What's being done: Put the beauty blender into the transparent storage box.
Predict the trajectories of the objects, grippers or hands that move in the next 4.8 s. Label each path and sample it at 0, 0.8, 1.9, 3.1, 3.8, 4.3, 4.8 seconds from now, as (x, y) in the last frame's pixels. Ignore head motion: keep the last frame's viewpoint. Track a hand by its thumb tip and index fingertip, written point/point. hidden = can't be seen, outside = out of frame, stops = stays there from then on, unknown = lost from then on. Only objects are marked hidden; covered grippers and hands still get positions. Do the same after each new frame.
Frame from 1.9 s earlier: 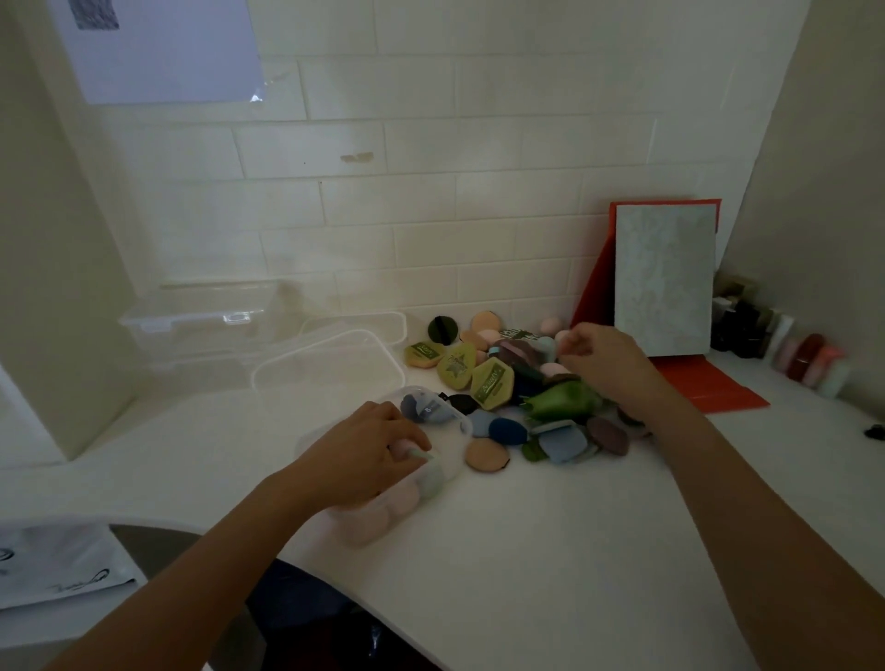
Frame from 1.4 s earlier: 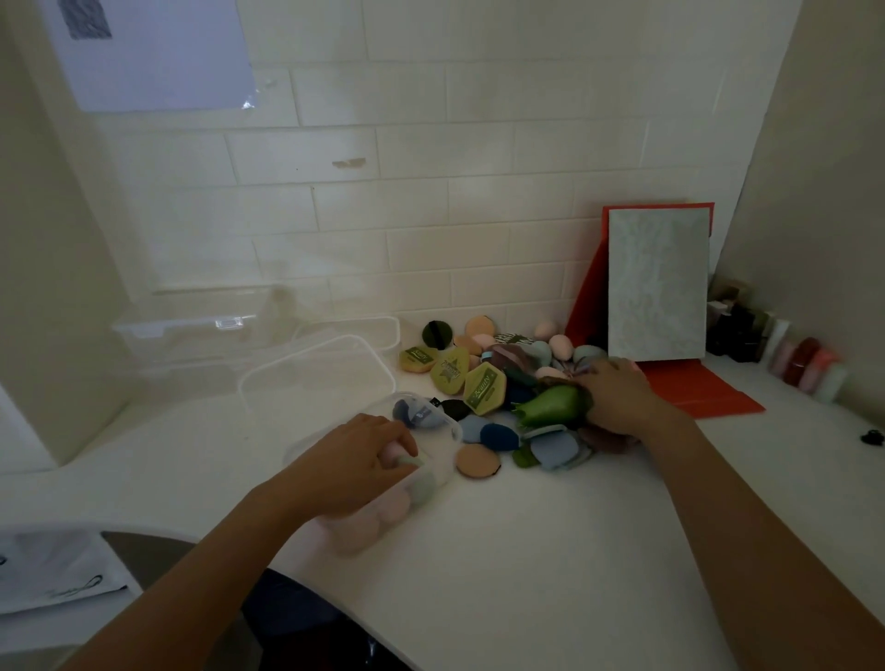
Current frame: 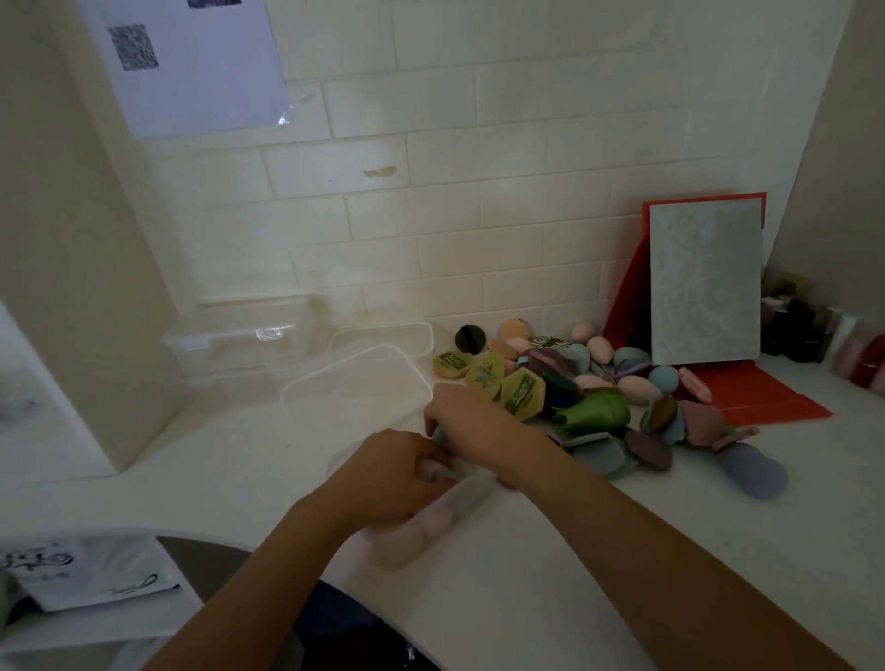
peach beauty blender: (637, 390) hidden (469, 449) stops
pale blue-green beauty blender: (575, 357) (575, 357) (575, 357) hidden hidden (467, 423) (470, 459)
right hand: (442, 434)/(433, 424) (600, 351)/(606, 349) (472, 452)/(453, 449) (567, 344)/(555, 325) (583, 336)/(604, 308) (454, 434)/(451, 423) (470, 466)/(462, 458)

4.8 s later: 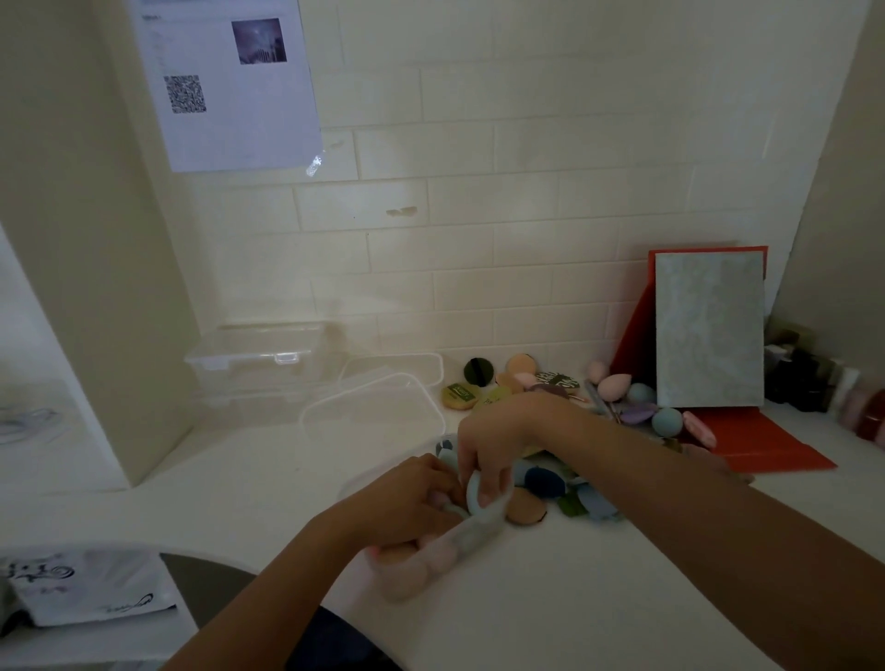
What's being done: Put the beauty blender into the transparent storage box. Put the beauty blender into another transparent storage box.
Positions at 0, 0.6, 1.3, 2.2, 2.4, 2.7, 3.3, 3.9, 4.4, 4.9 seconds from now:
transparent storage box with hinged lid: (426, 519) (425, 520) (420, 516) (392, 508) (392, 507) (391, 504) (363, 465) (349, 454) (379, 440) (395, 392)
transparent storage box with hinged lid: (391, 383) (391, 383) (391, 383) (391, 383) (391, 383) (391, 383) (391, 383) (391, 383) (411, 314) (460, 318)
light pink beauty blender: (443, 498) (444, 498) (437, 493) (406, 487) (406, 487) (404, 485) (373, 453) (356, 446) (387, 429) (406, 387)
gray-blue beauty blender: (448, 458) (448, 458) (448, 458) (424, 458) (424, 459) (423, 456) (397, 435) (381, 429) (408, 416) hidden
peach beauty blender: (471, 481) (471, 481) (471, 481) (439, 477) (439, 480) (428, 470) (408, 452) (392, 447) (420, 431) (431, 385)
pale blue-green beauty blender: (476, 493) (475, 501) (479, 502) hidden hidden hidden (406, 489) (388, 479) (420, 462) (432, 410)
left hand: (466, 512)/(472, 502) (472, 519)/(475, 494) (400, 428)/(392, 398) (414, 529)/(390, 433) (405, 552)/(391, 433) (402, 545)/(394, 432) (361, 506)/(368, 417) (327, 496)/(350, 419) (365, 470)/(377, 405) (394, 413)/(399, 366)
right hand: (476, 499)/(468, 491) (475, 503)/(486, 495) (463, 531)/(455, 443) (421, 535)/(432, 442) (430, 542)/(416, 462) (433, 513)/(420, 456) (423, 457)/(424, 409) (421, 399)/(426, 377) (452, 345)/(464, 336) (500, 350)/(503, 346)

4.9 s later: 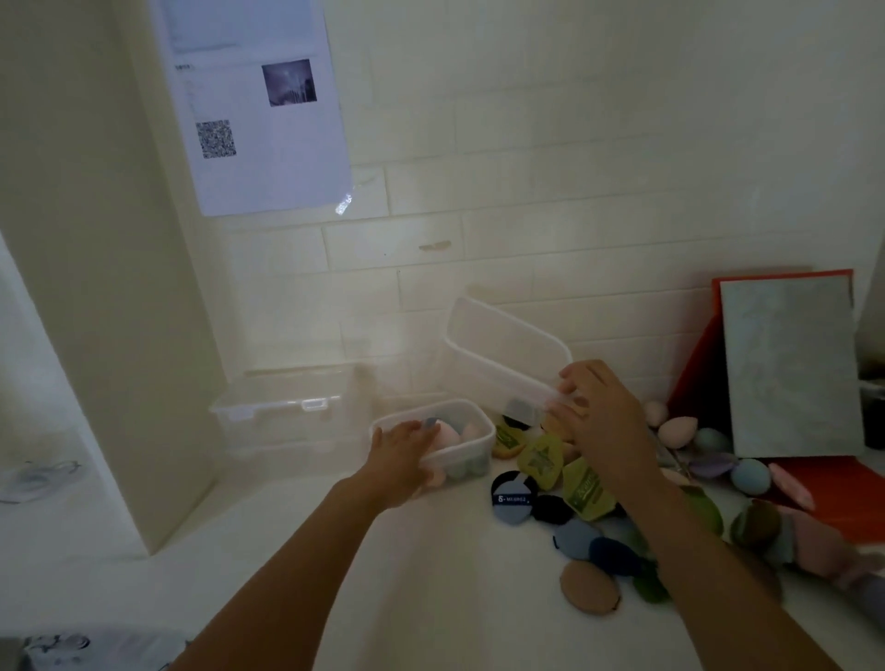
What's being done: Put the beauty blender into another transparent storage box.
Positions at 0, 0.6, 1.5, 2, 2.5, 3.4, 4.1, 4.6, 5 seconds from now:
transparent storage box with hinged lid: (505, 361) (511, 379) (444, 583) (446, 585) (455, 593) (441, 567) (455, 570) stops
pale blue-green beauty blender: (474, 463) (465, 456) (468, 486) (468, 486) (468, 486) hidden hidden hidden hidden
mint green beauty blender: (751, 476) (751, 476) (751, 476) (751, 476) (751, 476) (751, 476) (751, 476) (736, 463) (723, 452)
left hand: (432, 468)/(436, 412) (426, 471)/(427, 400) outside/(421, 565) (421, 632)/(427, 567) (423, 579)/(430, 540) (354, 499)/(362, 501) (383, 546)/(411, 544) (375, 535)/(406, 539) (379, 536)/(408, 539)
right hand: (552, 398)/(557, 394) (561, 400)/(569, 388) outside/(485, 583) (488, 650)/(481, 583) (508, 629)/(535, 527) (516, 615)/(522, 588) (608, 486)/(599, 468) (740, 492)/(741, 477) (714, 447)/(740, 426)

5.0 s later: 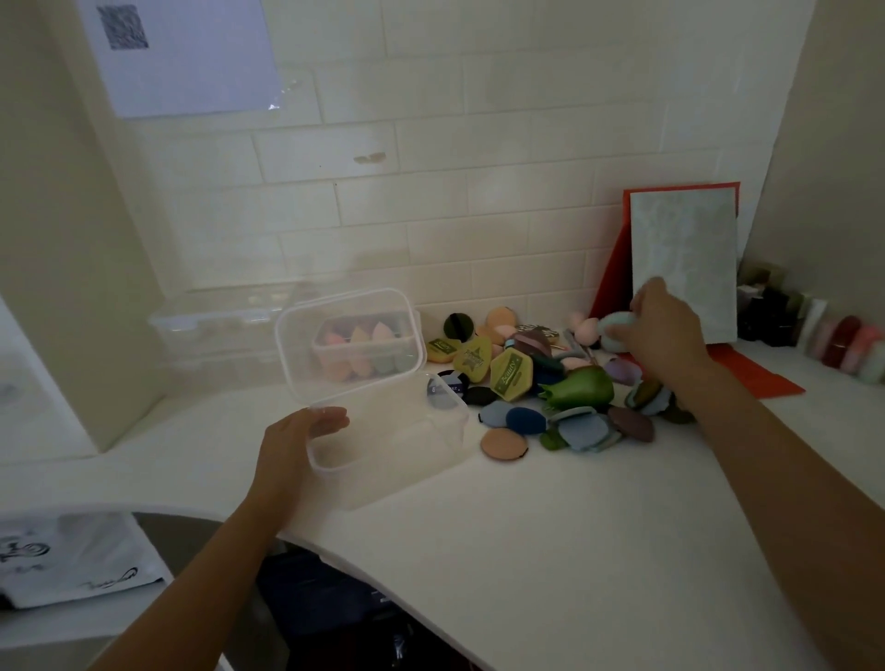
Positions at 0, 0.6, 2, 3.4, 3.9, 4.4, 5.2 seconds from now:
transparent storage box with hinged lid: (389, 440) (391, 443) (407, 428) (405, 432) (413, 430) (407, 424) (415, 422)
mint green beauty blender: (617, 331) (349, 419) (353, 423) (347, 422) (345, 419) hidden hidden
gray-green beauty blender: (615, 335) (615, 335) hidden (376, 414) (354, 426) (350, 431) (362, 429)
pale pink beauty blender: (577, 364) (577, 364) (577, 364) (577, 364) (577, 364) (577, 364) (522, 326)
left hand: (318, 410)/(346, 414) (343, 430)/(351, 412) (346, 416)/(371, 404) (360, 411)/(385, 405) (365, 401)/(370, 406) (354, 418)/(366, 417) (358, 430)/(374, 430)
right hand: (610, 328)/(632, 309) (352, 422)/(361, 407) (583, 354)/(594, 330) (384, 438)/(364, 418) (363, 441)/(360, 410) (353, 431)/(362, 421) (560, 357)/(577, 330)

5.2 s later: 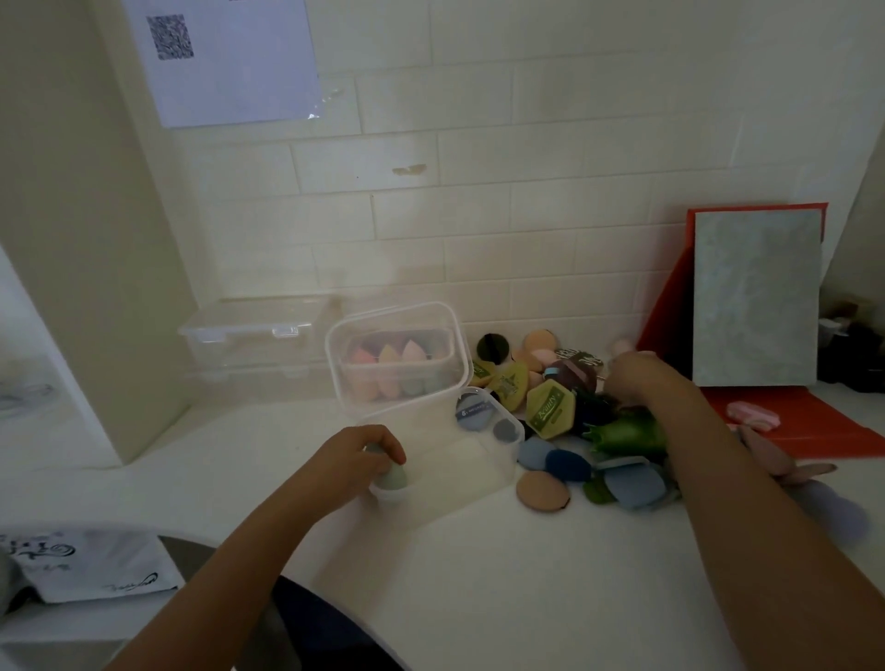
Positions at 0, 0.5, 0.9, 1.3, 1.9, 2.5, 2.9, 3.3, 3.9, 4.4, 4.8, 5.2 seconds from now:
transparent storage box with hinged lid: (442, 459) (442, 459) (442, 459) (442, 459) (452, 472) (466, 467) (465, 465) (464, 464) (469, 478) (473, 481) (474, 483) (470, 473)
gray-green beauty blender: (387, 473) (394, 476) (394, 473) (394, 470) hidden hidden (406, 456) (404, 456) (409, 457) (412, 458) (412, 458) (402, 447)
pale pink beauty blender: (569, 361) (525, 328) (413, 458) (433, 459) (405, 508) (428, 513) stops
left hand: (382, 463)/(400, 466) (383, 457)/(408, 468) (399, 459)/(408, 463) (397, 484)/(412, 466) (393, 475)/(415, 460) (418, 478)/(421, 464) (416, 469)/(415, 438) (419, 467)/(409, 436) (425, 469)/(416, 433) (427, 477)/(422, 438) (438, 469)/(422, 437) (420, 447)/(412, 419)
right hand: (606, 392)/(626, 362) (509, 316)/(523, 300) (408, 453)/(403, 441) (443, 465)/(416, 443) (416, 491)/(397, 481) (503, 364)/(514, 371) (580, 416)/(588, 390) (589, 401)/(598, 377) (451, 450)/(426, 429) (447, 451)/(436, 431) (441, 453)/(441, 422) (447, 446)/(446, 436)

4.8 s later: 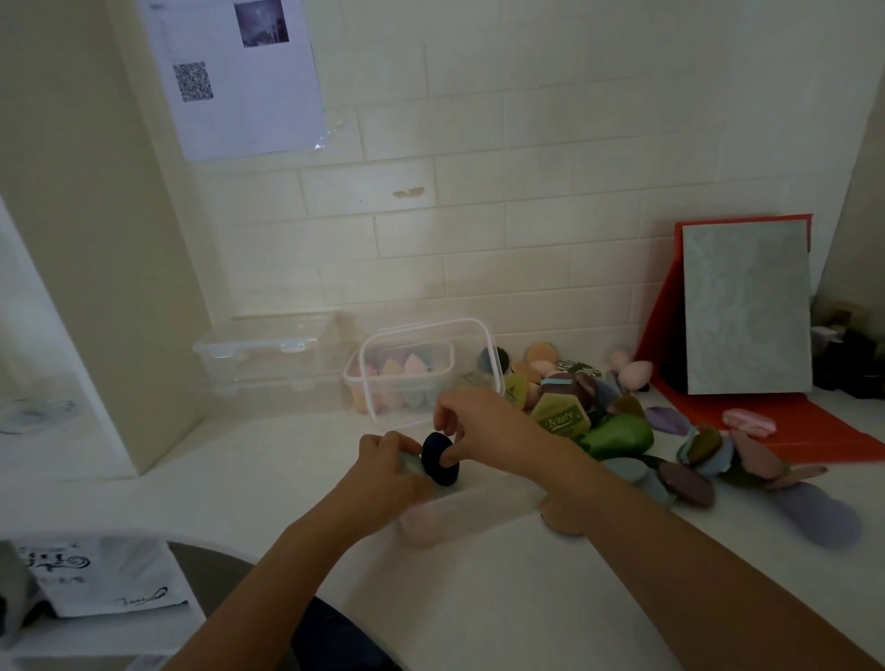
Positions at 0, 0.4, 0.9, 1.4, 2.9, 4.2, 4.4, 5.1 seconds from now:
transparent storage box with hinged lid: (470, 487) (466, 478) (470, 479) (471, 480) (481, 462) (475, 474) (478, 473) (481, 464)
pink teardrop beauty blender: (635, 375) (635, 375) (635, 375) (635, 375) (625, 361) (449, 457) (451, 456) (457, 459)
left hand: (436, 474)/(422, 444) (419, 453)/(411, 427) (429, 455)/(423, 413) (424, 457)/(455, 433) (440, 453)/(458, 429) (454, 459)/(449, 456) (458, 456)/(454, 462) (468, 464)/(467, 430)
right hand: (439, 460)/(439, 429) (445, 453)/(445, 444) (454, 449)/(455, 435) (445, 461)/(443, 434) (619, 361)/(643, 349) (449, 467)/(446, 448) (464, 453)/(446, 441) (593, 383)/(591, 369)

